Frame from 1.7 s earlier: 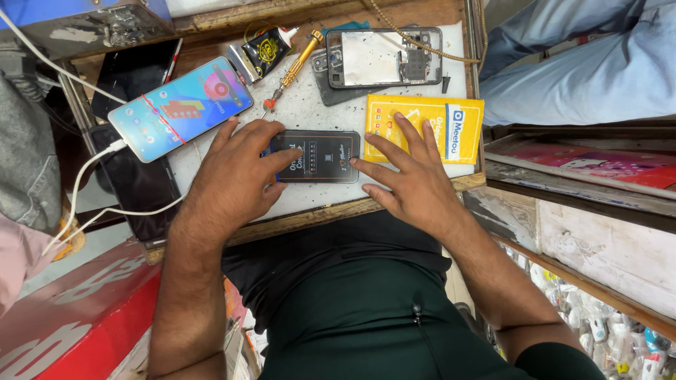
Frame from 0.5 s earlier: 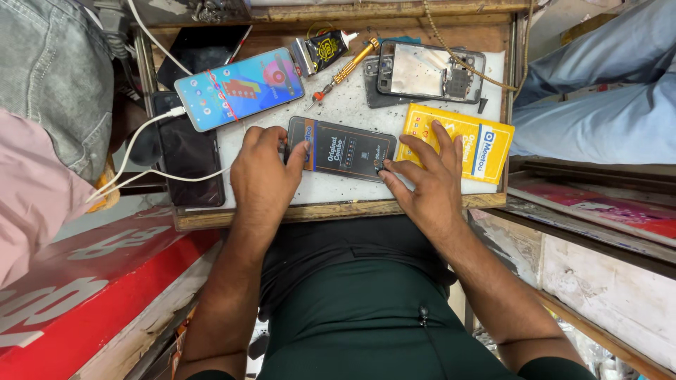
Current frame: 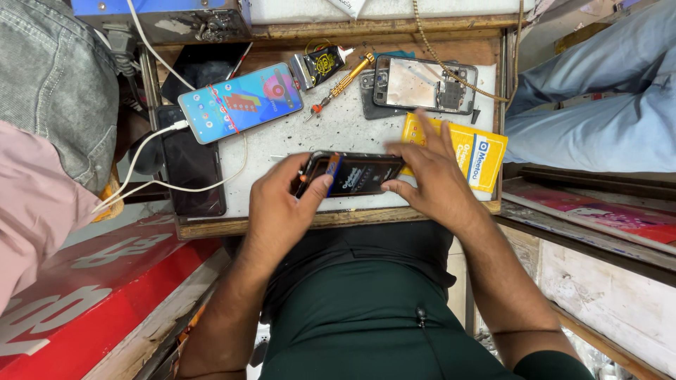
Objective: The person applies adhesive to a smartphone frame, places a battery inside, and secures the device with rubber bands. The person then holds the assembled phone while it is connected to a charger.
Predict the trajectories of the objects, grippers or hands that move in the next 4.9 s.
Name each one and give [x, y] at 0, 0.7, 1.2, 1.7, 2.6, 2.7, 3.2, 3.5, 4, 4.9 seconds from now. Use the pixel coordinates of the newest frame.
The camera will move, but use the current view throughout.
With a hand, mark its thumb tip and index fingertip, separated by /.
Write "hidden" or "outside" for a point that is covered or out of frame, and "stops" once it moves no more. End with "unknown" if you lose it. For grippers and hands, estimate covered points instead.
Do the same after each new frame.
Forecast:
black smartphone with printed screen film: [351, 175] [339, 204] [323, 182] [335, 171] [359, 197] [362, 204] [365, 217] [370, 222] [378, 223] [376, 198]
left hand: [329, 177]/[316, 158] [295, 205]/[285, 188] [323, 189]/[323, 165] [290, 182]/[276, 147] [346, 205]/[343, 189] [351, 213]/[348, 197] [351, 227]/[348, 207] [356, 235]/[349, 216] [374, 230]/[361, 213] [373, 188]/[372, 173]
right hand: [385, 189]/[388, 155] [397, 218]/[399, 201] [366, 207]/[370, 167] [366, 196]/[382, 166] [384, 177]/[380, 144] [384, 176]/[376, 154] [386, 199]/[381, 177] [388, 218]/[387, 190] [391, 218]/[389, 192] [406, 191]/[361, 187]

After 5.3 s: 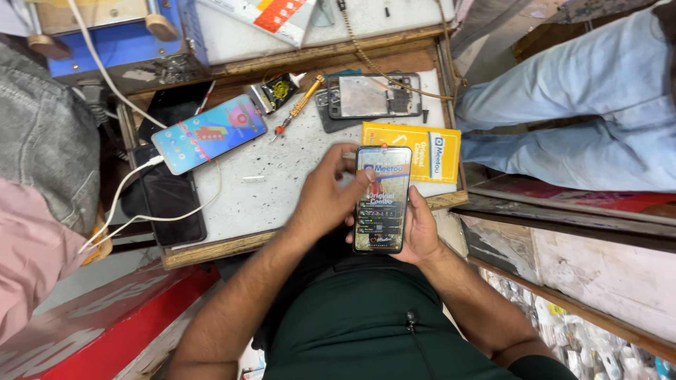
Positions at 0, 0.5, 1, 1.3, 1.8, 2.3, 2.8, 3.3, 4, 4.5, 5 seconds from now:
black smartphone with printed screen film: [381, 198] [402, 190] [468, 137] [454, 133] [450, 126] [446, 123] [442, 127] [439, 125] [439, 127] [347, 197] [246, 205]
left hand: [369, 176]/[363, 157] [408, 149]/[412, 140] [404, 238]/[410, 231] [379, 259]/[382, 254] [374, 259]/[377, 254] [370, 256]/[373, 249] [369, 255]/[373, 247] [370, 254]/[373, 246] [371, 257]/[375, 248] [344, 208]/[334, 180] [222, 186]/[222, 175]
right hand: [414, 185]/[363, 185] [432, 178]/[393, 168] [495, 150]/[450, 127] [484, 137]/[445, 110] [478, 130]/[441, 105] [481, 128]/[438, 100] [480, 129]/[434, 102] [482, 127]/[432, 101] [483, 129]/[432, 103] [390, 180]/[333, 180] [343, 140]/[344, 136]

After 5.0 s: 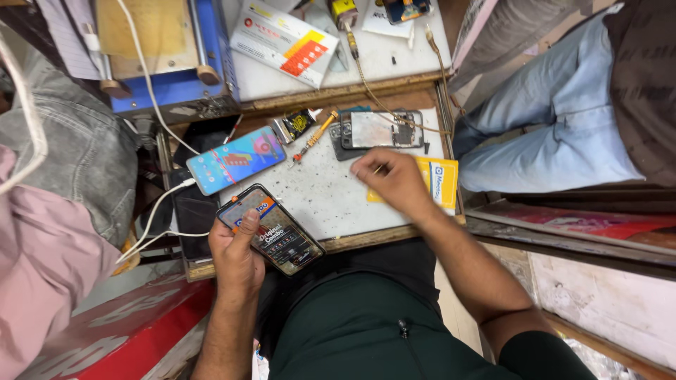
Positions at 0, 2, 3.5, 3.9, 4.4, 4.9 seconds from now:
black smartphone with printed screen film: [270, 229] [261, 214] [331, 217] [323, 234] [335, 216] [336, 224]
single orange-red rubber band: hidden hidden hidden [375, 166] [374, 200] [362, 204]
left hand: [251, 212]/[250, 202] [244, 199]/[248, 191] [327, 186]/[328, 174] [324, 209]/[325, 193] [337, 228]/[333, 208] [333, 233]/[327, 218]

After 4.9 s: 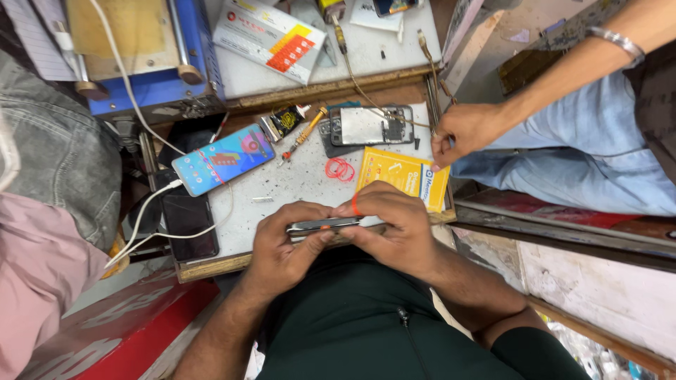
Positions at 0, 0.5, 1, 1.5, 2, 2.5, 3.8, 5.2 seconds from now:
black smartphone with printed screen film: [330, 225] [295, 239] [251, 202] [299, 198] [341, 197] [340, 179] [327, 169] [329, 184]
single orange-red rubber band: [355, 205] [346, 234] [248, 202] [325, 187] [355, 183] [357, 169] [330, 182] [341, 199]
left hand: [326, 233]/[320, 219] [289, 249]/[286, 236] [204, 189]/[189, 176] [286, 195]/[278, 183] [347, 200]/[339, 182] [349, 191]/[337, 173] [304, 221]/[271, 195] [297, 206]/[290, 183]
right hand: [343, 232]/[343, 210] [339, 256]/[333, 215] [328, 246]/[326, 236] [401, 175]/[338, 174] [367, 171]/[353, 173] [365, 155]/[355, 159] [382, 159]/[372, 152] [391, 175]/[386, 151]

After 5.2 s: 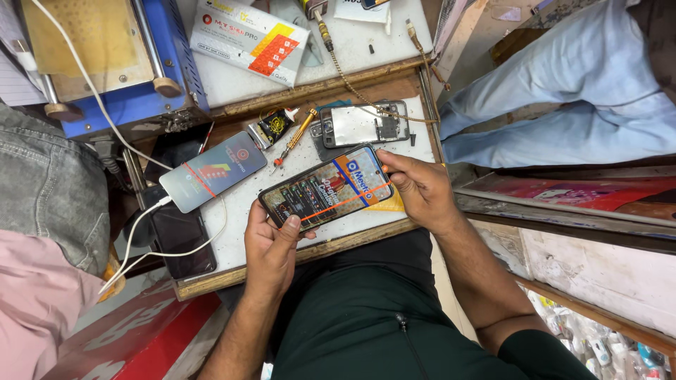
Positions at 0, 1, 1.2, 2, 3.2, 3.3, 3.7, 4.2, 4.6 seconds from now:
black smartphone with printed screen film: [326, 190] [332, 191] [330, 193] [327, 193] [348, 205] [348, 205] [349, 205] [346, 204] [344, 199]
single orange-red rubber band: [340, 205] [338, 208] [336, 211] [336, 209] [360, 208] [360, 208] [360, 208] [358, 206] [352, 204]
left hand: [295, 216]/[285, 192] [278, 231]/[255, 203] [287, 237]/[276, 227] [278, 231]/[274, 236] [336, 259]/[313, 214] [337, 259]/[313, 213] [337, 258]/[313, 214] [336, 257]/[314, 211] [331, 262]/[325, 205]
right hand: [391, 177]/[383, 152] [376, 189]/[382, 139] [375, 186]/[380, 140] [371, 188]/[379, 143] [372, 175]/[362, 133] [372, 174]/[361, 133] [372, 175]/[360, 134] [379, 177]/[361, 137] [377, 211]/[365, 133]

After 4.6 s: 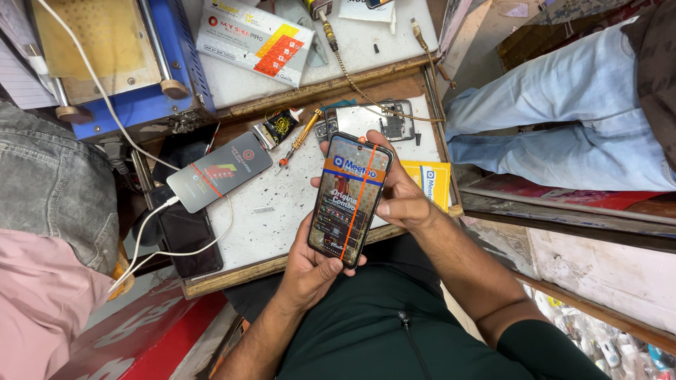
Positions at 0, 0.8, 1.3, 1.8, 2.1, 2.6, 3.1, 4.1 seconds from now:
black smartphone with printed screen film: [350, 199] [346, 182] [349, 187] [351, 184] [347, 187] [348, 188] [353, 191] [355, 185]
single orange-red rubber band: [358, 204] [360, 182] [363, 182] [366, 180] [359, 187] [359, 188] [364, 192] [367, 186]
left hand: [337, 262]/[331, 205] [355, 242]/[325, 202] [369, 242]/[344, 211] [367, 240]/[338, 207] [351, 248]/[341, 202] [354, 246]/[345, 210] [356, 246]/[347, 212] [358, 237]/[346, 205]
right hand: [383, 211]/[370, 133] [377, 166]/[323, 167] [376, 168]/[329, 173] [380, 168]/[325, 169] [380, 191]/[321, 166] [381, 184]/[325, 166] [386, 190]/[328, 173] [371, 192]/[338, 155]

